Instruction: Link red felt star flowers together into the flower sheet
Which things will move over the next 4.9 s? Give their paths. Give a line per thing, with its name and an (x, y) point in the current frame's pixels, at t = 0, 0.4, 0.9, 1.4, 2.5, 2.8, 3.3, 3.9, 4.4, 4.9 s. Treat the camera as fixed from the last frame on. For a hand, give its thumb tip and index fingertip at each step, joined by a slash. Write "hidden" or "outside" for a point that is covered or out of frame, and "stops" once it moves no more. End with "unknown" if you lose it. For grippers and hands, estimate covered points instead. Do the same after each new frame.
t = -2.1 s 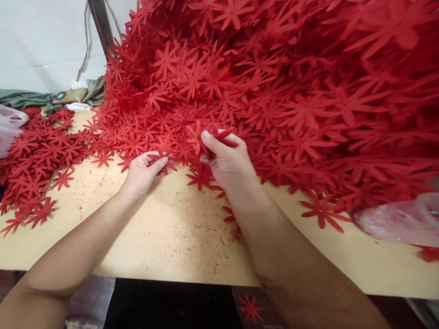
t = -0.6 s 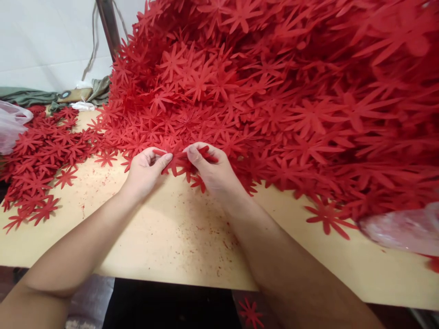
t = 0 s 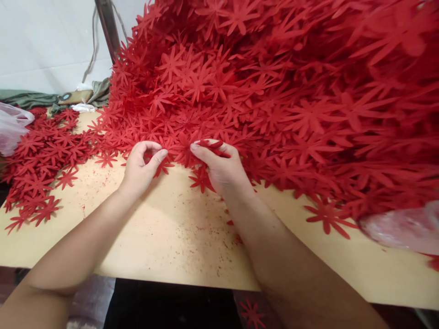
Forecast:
small stack of red felt flowers: (215, 149) (201, 156) (199, 160) (198, 160) (201, 156) (208, 154) (203, 156) (196, 160) (206, 150) (211, 147)
red felt star flower: (178, 150) (171, 156) (170, 153) (169, 153) (176, 153) (172, 152) (173, 154) (169, 151) (178, 156) (181, 153)
left hand: (169, 148)/(159, 154) (172, 154)/(165, 157) (177, 157)/(162, 163) (181, 156)/(164, 162) (176, 158)/(172, 158) (171, 155)/(162, 158) (178, 159)/(172, 160) (179, 155)/(162, 167) (180, 153)/(164, 169) unknown
right hand: (184, 147)/(193, 149) (175, 156)/(181, 155) (168, 164)/(178, 158) (170, 161)/(181, 159) (174, 158)/(183, 156) (179, 153)/(184, 153) (174, 156)/(183, 156) (170, 162)/(178, 155) (185, 148)/(194, 151) (193, 143)/(206, 147)

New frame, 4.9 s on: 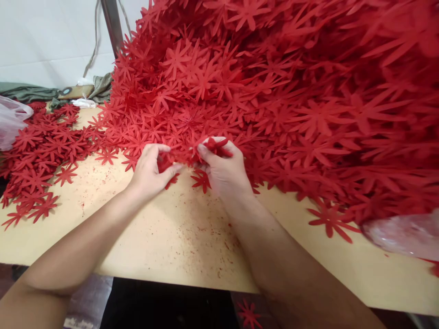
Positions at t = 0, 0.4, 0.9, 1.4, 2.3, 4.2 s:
small stack of red felt flowers: (215, 146) (201, 152) (194, 160) (212, 150) (198, 152) (204, 156)
red felt star flower: (184, 152) (177, 157) (170, 150) (183, 149) (179, 153) (178, 151)
right hand: (197, 142)/(209, 146) (177, 153)/(191, 154) (168, 164)/(177, 158) (194, 145)/(203, 149) (182, 157)/(188, 154) (179, 155)/(189, 161)

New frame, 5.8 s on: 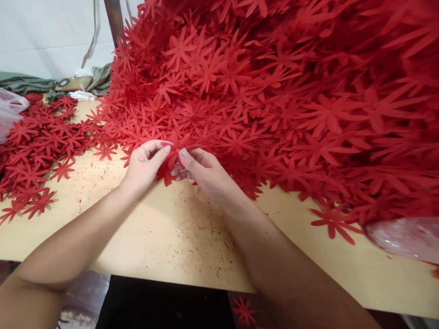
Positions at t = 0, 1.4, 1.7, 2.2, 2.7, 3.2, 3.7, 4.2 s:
red felt star flower: (177, 149) (169, 145) (165, 143) (148, 140) (167, 154) (175, 153) (173, 155) (177, 146)
left hand: (176, 146)/(172, 150) (166, 144)/(158, 148) (162, 144)/(155, 146) (149, 143)/(145, 137) (186, 158)/(175, 152) (186, 157)/(173, 161) (187, 155)/(176, 156) (169, 145)/(165, 143)
right hand: (179, 149)/(174, 160) (176, 151)/(184, 158) (180, 150)/(191, 152) (193, 140)/(206, 143) (177, 154)/(188, 143) (177, 154)/(190, 145) (177, 159)/(188, 151) (184, 149)/(192, 141)

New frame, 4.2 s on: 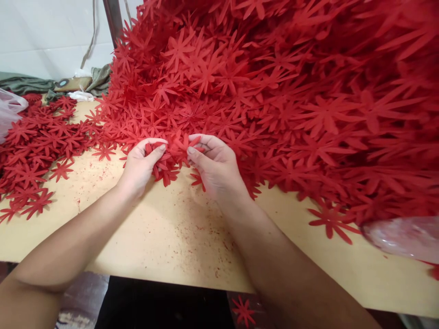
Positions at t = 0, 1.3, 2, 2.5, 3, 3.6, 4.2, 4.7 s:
red felt star flower: (176, 146) (164, 150) (165, 153) (158, 150) (158, 149) (156, 149) (175, 149) hidden
small stack of red felt flowers: hidden hidden hidden hidden hidden hidden (191, 158) (186, 150)
left hand: (168, 145)/(164, 143) (175, 149)/(167, 150) (179, 149)/(169, 154) (165, 139)/(157, 146) (164, 140)/(156, 143) (163, 137)/(156, 142) (178, 149)/(181, 140) (185, 154)/(178, 150)
right hand: (183, 149)/(191, 142) (203, 135)/(203, 131) (191, 138)/(203, 159) (203, 134)/(207, 140) (202, 142)/(204, 126) (205, 141)/(211, 128) (175, 157)/(182, 154) (182, 148)/(186, 150)

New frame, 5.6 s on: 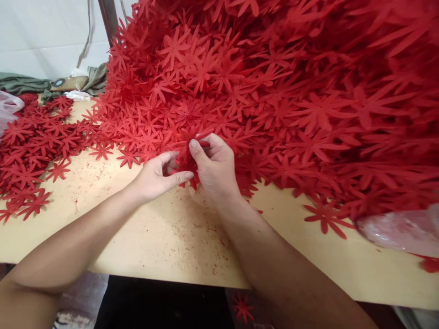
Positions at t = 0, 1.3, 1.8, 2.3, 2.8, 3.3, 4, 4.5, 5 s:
small stack of red felt flowers: (190, 146) (200, 150) (215, 145) (212, 144) (203, 148) (201, 151) (207, 149) (191, 155) (196, 154)
left hand: (195, 172)/(187, 161) (182, 153)/(178, 159) (175, 150)/(167, 154) (172, 145)/(161, 151) (170, 145)/(157, 149) (174, 150)/(161, 149) (171, 140)/(156, 159) (174, 144)/(162, 160) (177, 152)/(168, 159)
right hand: (185, 140)/(190, 146) (177, 146)/(187, 151) (192, 139)/(200, 143) (196, 134)/(198, 140) (185, 145)/(190, 145) (182, 145)/(189, 147) (185, 134)/(195, 155) (167, 154)/(177, 160) (172, 153)/(178, 155)

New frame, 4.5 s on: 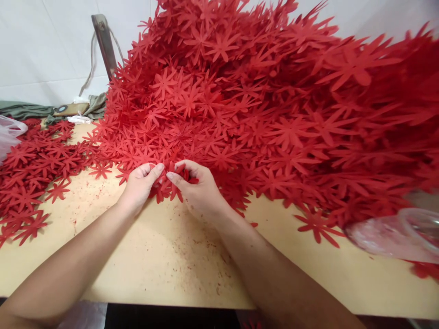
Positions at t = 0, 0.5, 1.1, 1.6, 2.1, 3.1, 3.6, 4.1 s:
small stack of red felt flowers: (187, 174) (191, 172) (201, 161) (193, 170) (193, 173) (192, 169) (178, 166) hidden
left hand: (170, 164)/(160, 178) (173, 171)/(165, 177) (154, 163)/(149, 147) (168, 167)/(162, 172) (173, 166)/(159, 180) (158, 167)/(153, 156) (173, 169)/(173, 176) (170, 172)/(167, 173)
right hand: (164, 173)/(174, 178) (168, 171)/(174, 173) (183, 159)/(191, 156) (176, 161)/(178, 168) (167, 172)/(172, 173) (216, 143)/(175, 150) (178, 160)/(171, 149) (171, 159)/(168, 155)

